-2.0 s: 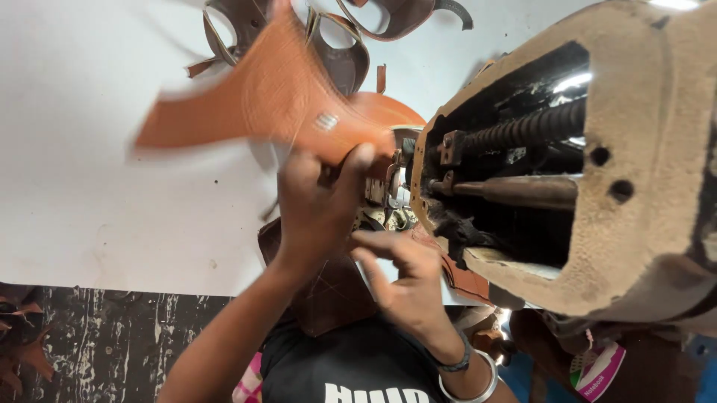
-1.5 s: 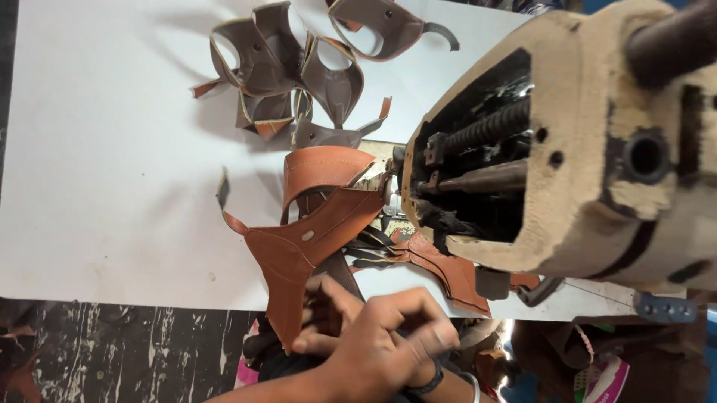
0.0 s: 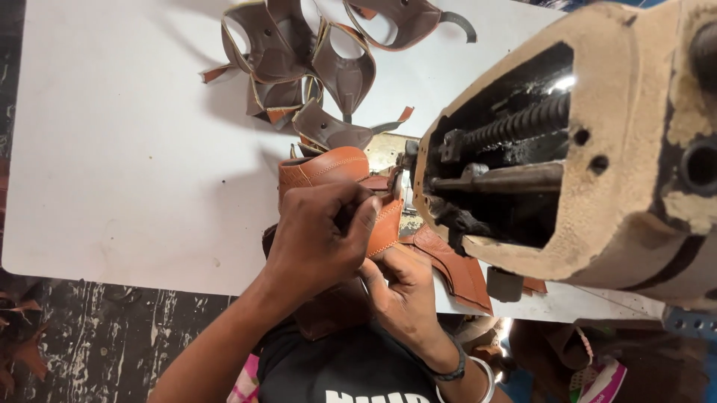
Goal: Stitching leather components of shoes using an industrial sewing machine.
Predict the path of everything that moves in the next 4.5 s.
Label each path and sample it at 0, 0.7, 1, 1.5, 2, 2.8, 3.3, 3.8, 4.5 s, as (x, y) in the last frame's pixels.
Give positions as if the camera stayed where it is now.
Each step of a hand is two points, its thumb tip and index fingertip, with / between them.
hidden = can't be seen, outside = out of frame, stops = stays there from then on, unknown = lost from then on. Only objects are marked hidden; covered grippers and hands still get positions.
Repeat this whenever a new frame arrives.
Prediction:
tan leather sandal upper: (370, 218) (351, 159) (362, 174) stops
tan leather sandal upper: (450, 260) (450, 260) (411, 242) (330, 258) (324, 206) (326, 121) (298, 109) (316, 239) (341, 225)
left hand: (375, 199)/(366, 206) (376, 183)/(375, 156) (361, 251)/(340, 251) (353, 277)/(345, 264) (374, 254)/(376, 246) (374, 179)/(363, 171) (366, 160)/(357, 151) (425, 299)/(425, 304) (394, 282)/(388, 270)
right hand: (359, 259)/(368, 267) (372, 241)/(380, 223) (408, 264)/(411, 239) (443, 293)/(450, 271) (412, 290)/(438, 256) (390, 239)/(396, 216) (357, 262)/(356, 243) (310, 314)/(313, 255) (395, 275)/(391, 265)

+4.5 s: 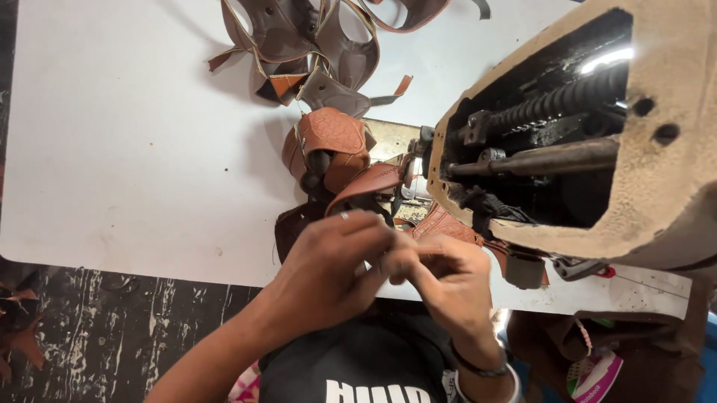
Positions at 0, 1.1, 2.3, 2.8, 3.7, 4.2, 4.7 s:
tan leather sandal upper: (358, 201) (382, 162) (365, 132) stops
tan leather sandal upper: (446, 227) (446, 227) (337, 170) (326, 121) (294, 109) (359, 212) (386, 212)
left hand: (406, 264)/(400, 252) (398, 122)/(401, 132) (392, 226)/(387, 213) (381, 178)/(379, 169) (372, 147)/(381, 146) (432, 308)/(425, 283) (389, 203)/(382, 223)
right hand: (403, 261)/(399, 252) (376, 212)/(369, 202) (404, 270)/(431, 233) (385, 232)/(405, 205) (348, 258)/(353, 236) (397, 283)/(406, 272) (386, 243)/(379, 248)

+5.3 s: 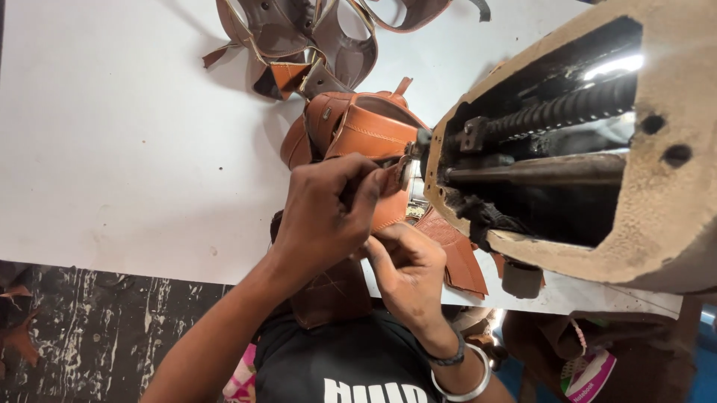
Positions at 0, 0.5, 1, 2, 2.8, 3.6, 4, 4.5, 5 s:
tan leather sandal upper: (384, 204) (380, 154) (384, 129) stops
tan leather sandal upper: (454, 252) (454, 252) (420, 277) (323, 132) (342, 61) (324, 188) (326, 187) (350, 203) (382, 216)
left hand: (380, 173)/(373, 180) (389, 160)/(378, 137) (384, 264)/(394, 245) (378, 204)/(373, 196) (392, 138)/(385, 142) (473, 344)/(472, 338) (467, 342)/(468, 325) (414, 299)/(406, 280) (394, 202)/(384, 208)
right hand: (367, 238)/(365, 243) (386, 239)/(395, 217) (427, 288)/(433, 276) (395, 255)/(407, 228) (381, 245)/(379, 228) (294, 280)/(305, 236) (293, 286)/(314, 229) (393, 302)/(392, 290) (371, 250)/(366, 241)

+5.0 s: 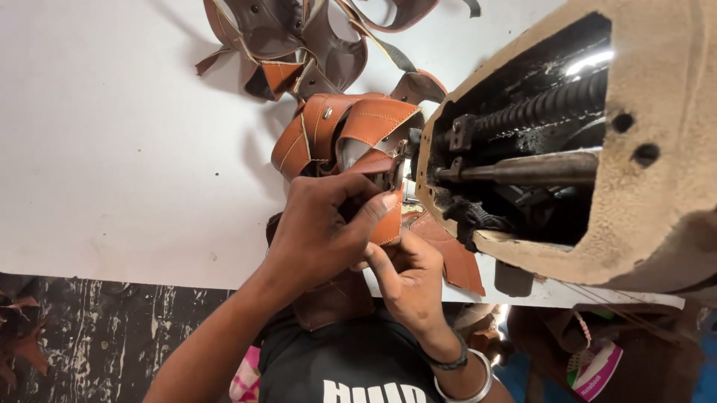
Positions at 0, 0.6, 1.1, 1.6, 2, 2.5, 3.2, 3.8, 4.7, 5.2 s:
tan leather sandal upper: (379, 213) (382, 201) (389, 142) (381, 152) stops
tan leather sandal upper: (450, 252) (450, 252) (450, 252) (432, 247) (437, 324) (296, 201) (329, 109) (290, 88) (384, 207) (385, 200)
left hand: (389, 198)/(379, 204) (378, 178)/(376, 181) (396, 121)/(393, 121) (386, 233)/(400, 216) (401, 310)/(422, 271) (384, 236)/(381, 223) (385, 169)/(393, 169) (371, 135)/(378, 145) (390, 212)/(384, 217) (385, 173)/(379, 181)
right hand: (368, 247)/(364, 238) (366, 235)/(364, 237) (396, 223)/(399, 214) (416, 252)/(418, 235) (461, 321)/(472, 313) (389, 273)/(418, 244) (393, 236)/(402, 218) (334, 262)/(337, 243) (384, 245)/(385, 248) (370, 238)/(369, 240)

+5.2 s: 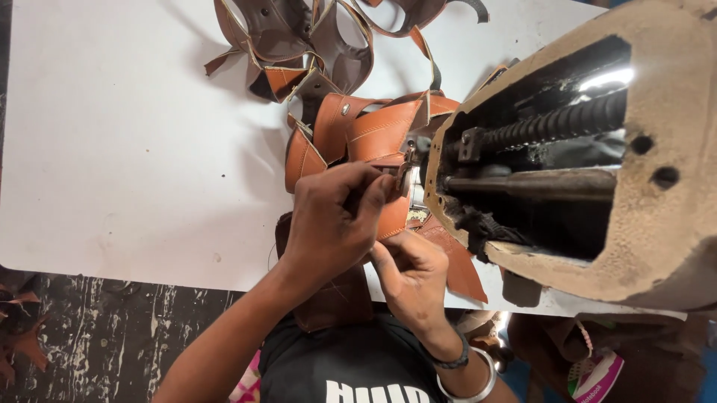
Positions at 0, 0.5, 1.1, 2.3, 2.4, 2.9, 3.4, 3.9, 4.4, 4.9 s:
tan leather sandal upper: (387, 207) (392, 152) (409, 98) stops
tan leather sandal upper: (454, 255) (454, 255) (424, 298) (334, 100) (341, 86) (304, 208) (365, 206) (384, 225) (393, 199) (390, 143)
tan leather sandal upper: hidden hidden hidden hidden hidden (456, 267) (456, 267) (456, 267) (456, 267) (440, 255)
left hand: (387, 181)/(381, 188) (400, 135)/(394, 134) (386, 269)/(395, 250) (396, 161)/(398, 165) (398, 143)/(397, 151) (355, 204)/(373, 210) (417, 314)/(410, 282) (385, 206)/(381, 215) (397, 167)/(391, 180) (394, 169)/(391, 147)
right hand: (371, 244)/(370, 246) (393, 237)/(395, 224) (461, 300)/(462, 287) (404, 238)/(413, 217) (404, 239)/(410, 220) (330, 298)/(328, 255) (402, 300)/(395, 285) (367, 273)/(368, 274) (374, 240)/(373, 235) (394, 266)/(401, 241)

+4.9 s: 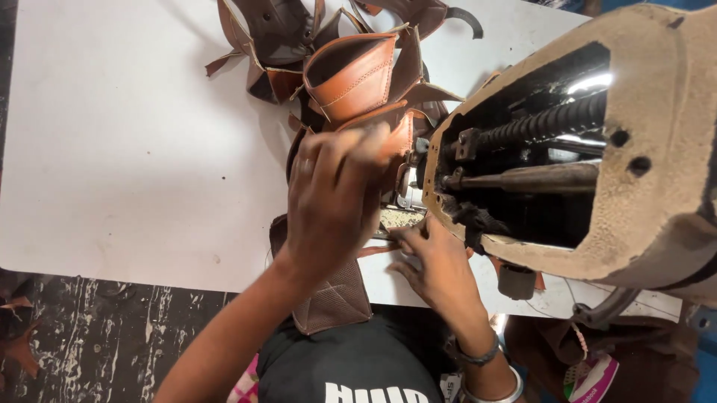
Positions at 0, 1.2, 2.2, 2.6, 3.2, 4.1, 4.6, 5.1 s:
tan leather sandal upper: (381, 140) (342, 138) stops
tan leather sandal upper: (431, 249) (401, 307) (328, 119) (347, 66) (321, 244) (379, 222) (388, 184) (407, 155)
left hand: (385, 165)/(382, 143) (403, 277)/(414, 248) (382, 190)/(384, 178) (393, 141)/(388, 149) (386, 260)/(407, 274) (381, 194)/(374, 195) (392, 150)/(387, 162) (380, 174)/(377, 156)
right hand: (389, 263)/(395, 238) (442, 335)/(459, 312) (396, 239)/(396, 222) (393, 238)/(392, 222) (342, 320)/(339, 281) (361, 259)/(360, 259) (366, 226)/(362, 223) (451, 245)/(450, 237)

